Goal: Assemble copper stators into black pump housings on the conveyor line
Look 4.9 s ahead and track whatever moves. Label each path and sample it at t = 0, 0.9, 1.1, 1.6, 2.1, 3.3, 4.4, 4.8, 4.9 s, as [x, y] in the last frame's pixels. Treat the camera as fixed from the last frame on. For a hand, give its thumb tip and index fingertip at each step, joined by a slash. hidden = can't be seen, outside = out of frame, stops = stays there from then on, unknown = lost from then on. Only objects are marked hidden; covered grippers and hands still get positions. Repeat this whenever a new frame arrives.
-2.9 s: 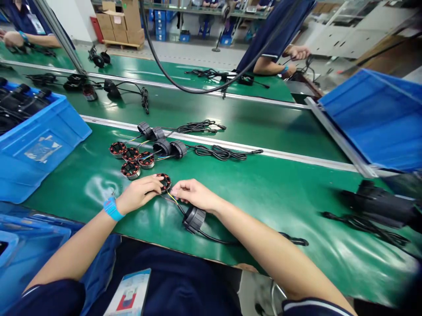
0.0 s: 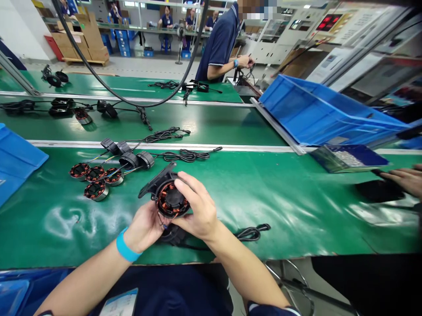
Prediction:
copper stator with wired black cap: [173, 199] [165, 183] [156, 182] [172, 201] [174, 204] [174, 197] [264, 175] [294, 165] [293, 163]
black pump housing: [164, 187] [166, 185] [158, 184] [172, 205] [174, 211] [176, 201] [260, 180] [289, 169] [288, 167]
left hand: [166, 200]/[166, 201] [172, 192]/[158, 178] [164, 189]/[152, 180] [177, 214]/[170, 204] [173, 222]/[169, 213] [181, 207]/[185, 180] [264, 178]/[271, 164] [299, 166]/[308, 156] [299, 166]/[308, 156]
right hand: [166, 210]/[177, 181] [163, 276]/[151, 254] [164, 245]/[162, 221] [181, 183]/[196, 162] [176, 206]/[172, 177] [198, 224]/[198, 189] [281, 175]/[277, 172] [330, 173]/[320, 176] [335, 177]/[332, 179]

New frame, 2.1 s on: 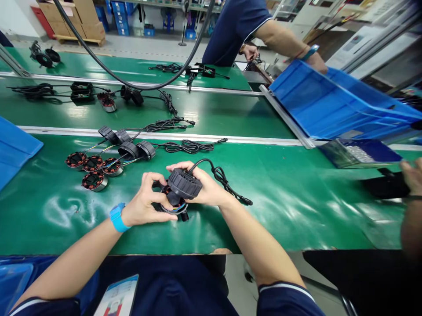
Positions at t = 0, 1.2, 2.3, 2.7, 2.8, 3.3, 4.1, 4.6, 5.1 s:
copper stator with wired black cap: [175, 197] [175, 190] [272, 169] [305, 158] stops
black pump housing: [175, 204] [178, 194] [266, 173] [297, 162] [297, 160] [298, 161] [294, 159] stops
copper stator with wired black cap: [107, 102] [107, 102] [107, 102] [107, 102] [107, 102] [107, 102] [196, 101] [175, 98] [73, 113]
left hand: [174, 215]/[170, 207] [183, 200]/[188, 173] [271, 171]/[280, 157] [308, 160]/[320, 149] [310, 160]/[321, 149] [308, 164]/[319, 146] [199, 108]/[190, 100] [171, 111]/[167, 106] [87, 129]/[76, 123]
right hand: [178, 200]/[173, 169] [201, 220]/[202, 183] [290, 168]/[284, 166] [342, 168]/[329, 170] [347, 171]/[341, 174] [386, 188]/[357, 177] [380, 197]/[403, 186] unknown

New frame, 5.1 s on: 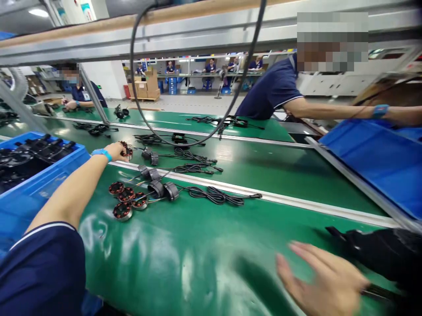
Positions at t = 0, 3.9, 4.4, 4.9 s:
copper stator with wired black cap: [123, 211] [186, 264] [184, 259] [187, 265]
copper stator with wired black cap: [125, 151] [95, 176] stops
right hand: [256, 244]/[265, 235] [178, 300]/[182, 251] [175, 289]/[184, 245] [166, 292]/[188, 247]

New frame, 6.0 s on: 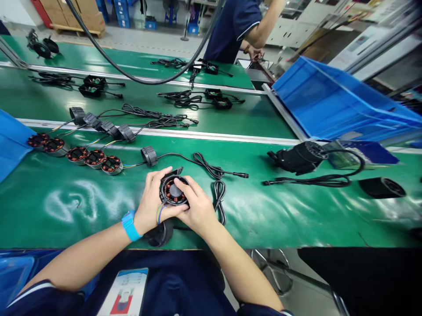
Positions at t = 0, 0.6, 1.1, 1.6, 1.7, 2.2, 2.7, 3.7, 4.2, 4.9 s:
copper stator with wired black cap: [174, 190] [147, 183] [161, 199] [162, 203] [161, 199] [159, 195] [150, 202] [153, 206] [157, 207] [262, 225]
black pump housing: [173, 189] [144, 181] [161, 201] [160, 210] [160, 208] [154, 208] [149, 209] [160, 211] [162, 212] [252, 226]
left hand: [186, 207]/[169, 171] [162, 189]/[144, 177] [168, 208]/[158, 206] [164, 224]/[157, 220] [157, 220]/[154, 214] [143, 213]/[151, 204] [147, 222]/[146, 182] [163, 249]/[164, 188] [164, 250]/[166, 177] [194, 237]/[202, 209]
right hand: [170, 206]/[175, 181] [179, 267]/[178, 200] [175, 182]/[195, 151] [167, 205]/[158, 172] [165, 207]/[155, 174] [159, 211]/[159, 172] [152, 229]/[140, 183] [186, 183]/[188, 181] [168, 200]/[169, 192] [286, 234]/[276, 220]

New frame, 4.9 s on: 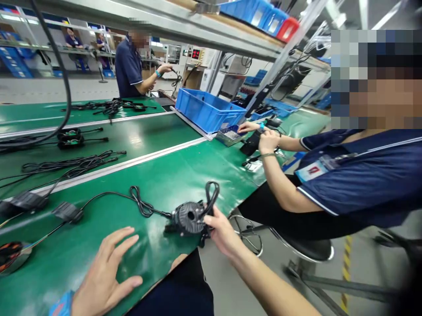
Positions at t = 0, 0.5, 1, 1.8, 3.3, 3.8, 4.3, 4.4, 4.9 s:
copper stator with wired black cap: [191, 218] [212, 146] [211, 143] [212, 142] hidden hidden hidden hidden [181, 153]
black pump housing: [185, 223] [208, 150] [207, 147] [207, 146] hidden hidden hidden hidden [179, 157]
copper stator with wired black cap: [11, 256] [11, 256] [11, 256] [11, 256] [60, 254] [66, 249] [71, 247] [69, 247] [57, 248]
left hand: [137, 274]/[136, 238] [152, 270]/[157, 241] [151, 271]/[156, 241] [149, 272]/[155, 242] [49, 268]/[50, 264] unknown
right hand: [201, 215]/[199, 206] [218, 142]/[217, 147] [216, 141]/[235, 149] [223, 139]/[232, 139] unknown

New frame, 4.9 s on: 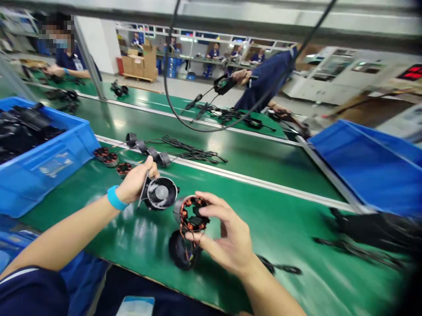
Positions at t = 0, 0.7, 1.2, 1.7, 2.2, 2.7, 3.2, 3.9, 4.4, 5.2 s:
copper stator with wired black cap: [194, 214] [183, 215] [184, 218] [193, 204] [189, 197] [192, 213] [195, 218] [199, 213] [192, 213] [194, 216]
black pump housing: [160, 192] [176, 212] [181, 214] [190, 206] [187, 198] [188, 212] [193, 220] [191, 223] [186, 222] [198, 220]
left hand: [155, 154]/[150, 175] [187, 180]/[176, 197] [177, 176]/[180, 188] [196, 222]/[194, 192] [194, 209]/[187, 195] [197, 223]/[193, 215] [197, 232]/[195, 217] [179, 224]/[189, 221] [183, 218]/[186, 202] [198, 231]/[196, 208]
right hand: [188, 232]/[197, 213] [182, 235]/[181, 203] [178, 230]/[193, 199] [185, 217]/[195, 193] [173, 272]/[155, 253] [203, 239]/[237, 214] [205, 205]/[215, 180] [195, 223]/[200, 196] [189, 231]/[191, 194] [188, 232]/[205, 193]

